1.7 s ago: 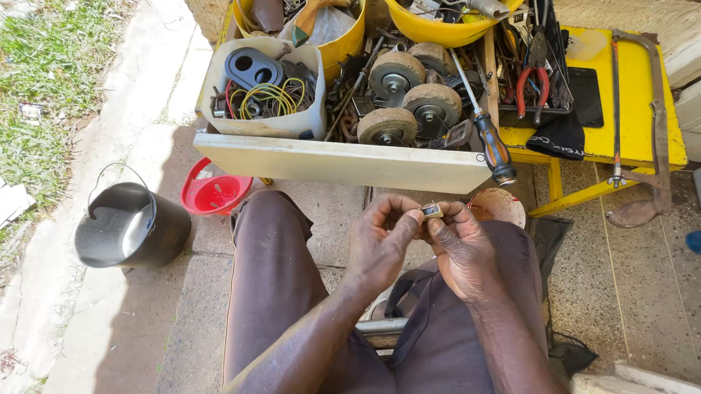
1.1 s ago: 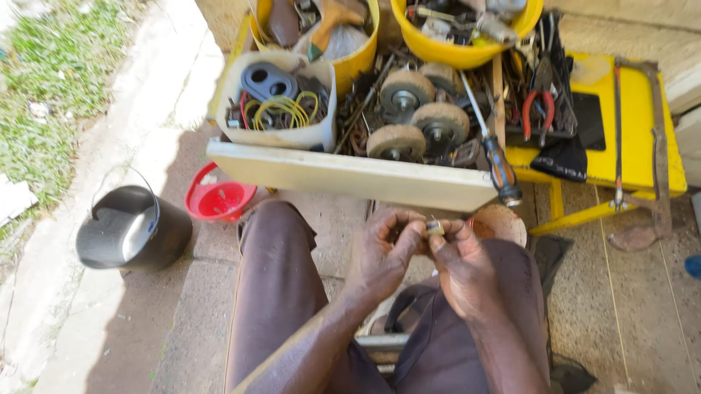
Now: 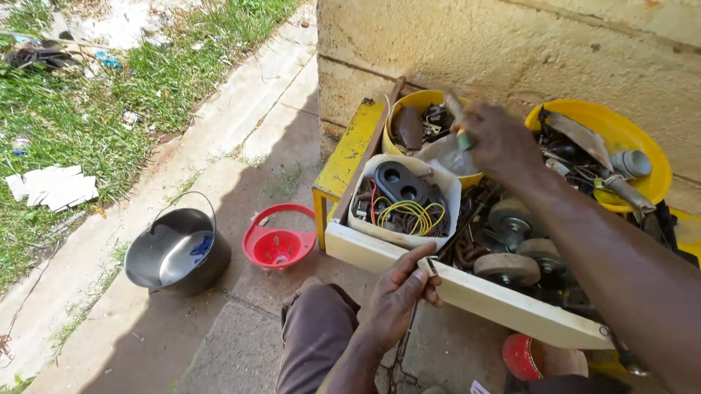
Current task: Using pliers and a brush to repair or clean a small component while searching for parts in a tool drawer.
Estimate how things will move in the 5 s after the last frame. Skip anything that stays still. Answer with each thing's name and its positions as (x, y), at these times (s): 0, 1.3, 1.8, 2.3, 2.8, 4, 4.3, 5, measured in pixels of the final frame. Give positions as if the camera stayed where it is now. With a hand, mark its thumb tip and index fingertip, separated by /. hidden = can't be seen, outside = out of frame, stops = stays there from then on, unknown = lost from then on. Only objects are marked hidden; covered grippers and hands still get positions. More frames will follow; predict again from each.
small white rectangular component: (428, 267) (467, 324) (460, 322) (451, 317) (454, 325) (489, 359) (484, 359) (476, 348)
wooden paintbrush with green tip: (458, 118) outside outside outside outside outside outside outside
left hand: (423, 271)/(432, 245) (463, 320)/(478, 310) (455, 318)/(471, 314) (447, 311)/(464, 308) (448, 315)/(468, 315) (478, 349)/(480, 337) (477, 349)/(480, 342) (474, 339)/(476, 335)
right hand: (461, 137)/(454, 131) outside outside outside outside (499, 369)/(506, 354) (499, 368)/(497, 358) (493, 381)/(499, 366)

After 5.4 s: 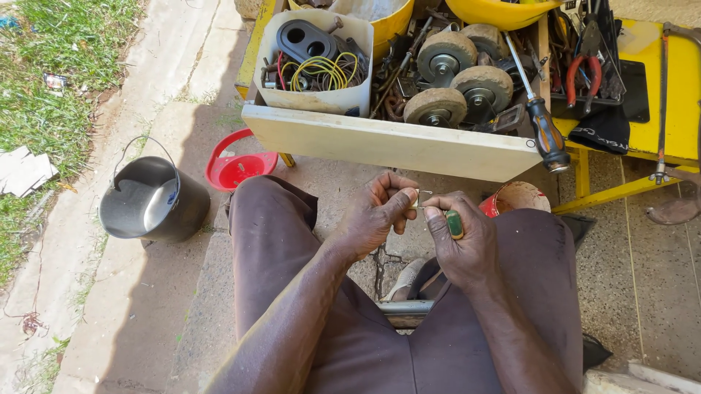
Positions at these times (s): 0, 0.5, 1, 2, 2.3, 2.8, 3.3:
small white rectangular component: (415, 199) (418, 192) (416, 190) (395, 174) (395, 174) (379, 166) (381, 164)
wooden paintbrush with green tip: (452, 227) (465, 221) (516, 235) (472, 223) (470, 226) (450, 247) (459, 242)
left hand: (414, 191)/(416, 186) (424, 206)/(422, 177) (418, 203)/(421, 182) (396, 180)/(410, 177) (395, 181)/(405, 177) (374, 167)/(394, 173) (384, 172)/(375, 174)
right hand: (432, 206)/(427, 202) (441, 203)/(437, 198) (607, 233)/(556, 217) (468, 212)/(475, 215) (448, 218)/(458, 213) (438, 232)/(437, 232) (455, 221)/(452, 229)

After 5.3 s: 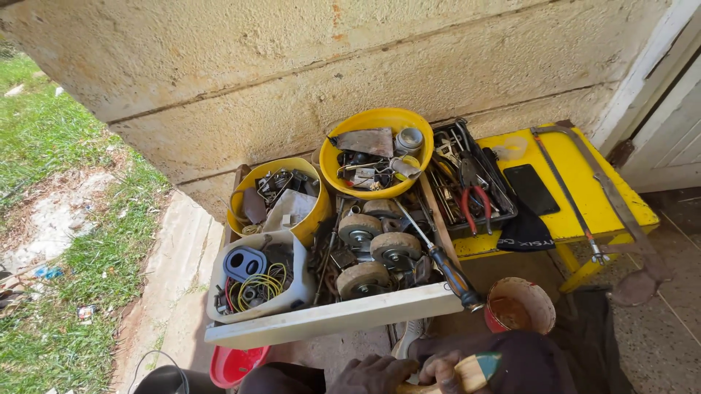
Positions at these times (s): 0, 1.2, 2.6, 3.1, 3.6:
wooden paintbrush with green tip: (449, 378) (350, 149) stops
left hand: outside/(417, 364) (339, 149)/(316, 137) (389, 308)/(396, 288) (309, 348)/(310, 329) (274, 325)/(272, 286)
right hand: (439, 360)/(426, 373) (421, 352)/(414, 358) (394, 352)/(393, 296) (407, 368)/(401, 340) (389, 348)/(386, 335)

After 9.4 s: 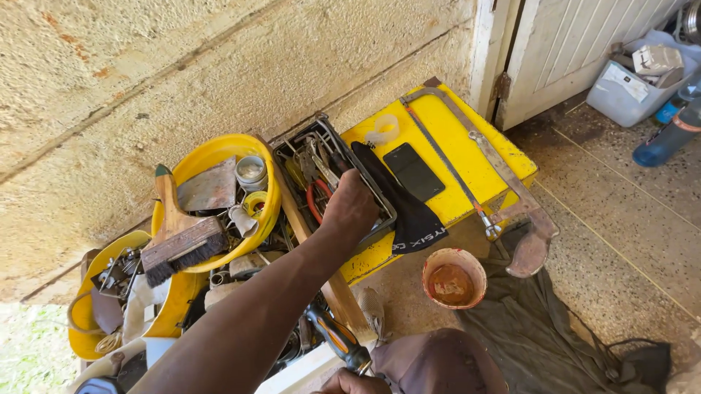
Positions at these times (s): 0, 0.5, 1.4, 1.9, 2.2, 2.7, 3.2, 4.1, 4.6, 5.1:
left hand: (357, 210)/(355, 217) (349, 223)/(375, 214) outside outside outside outside outside outside outside outside

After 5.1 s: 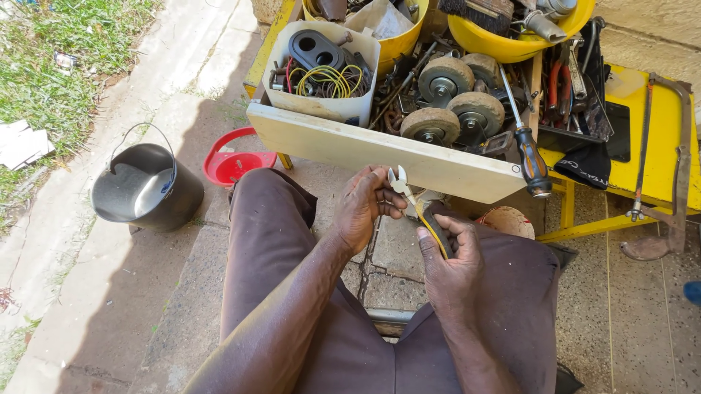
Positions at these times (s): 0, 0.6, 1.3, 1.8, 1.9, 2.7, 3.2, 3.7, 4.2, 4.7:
small white rectangular component: (390, 175) (405, 181) (414, 195) hidden hidden hidden hidden hidden hidden hidden
yellow-handled cutting pliers: (424, 214) (416, 221) (410, 227) (426, 255) (426, 256) (424, 252) (430, 249) (432, 250) (436, 249) (437, 249)
left hand: (383, 174)/(396, 175) (395, 178)/(412, 169) (412, 195)/(418, 186) (426, 211)/(434, 208) (425, 213)/(432, 210) (401, 193)/(410, 189) (402, 194)/(411, 189) (402, 193)/(410, 189) (405, 195)/(413, 192) (407, 196)/(413, 193)
right hand: (424, 227)/(440, 218) (405, 235)/(419, 225) (406, 234)/(396, 237) (455, 218)/(404, 243) (453, 216)/(405, 241) (434, 225)/(408, 227) (441, 224)/(416, 230) (449, 221)/(420, 233) (455, 220)/(426, 231) (453, 222)/(429, 231)

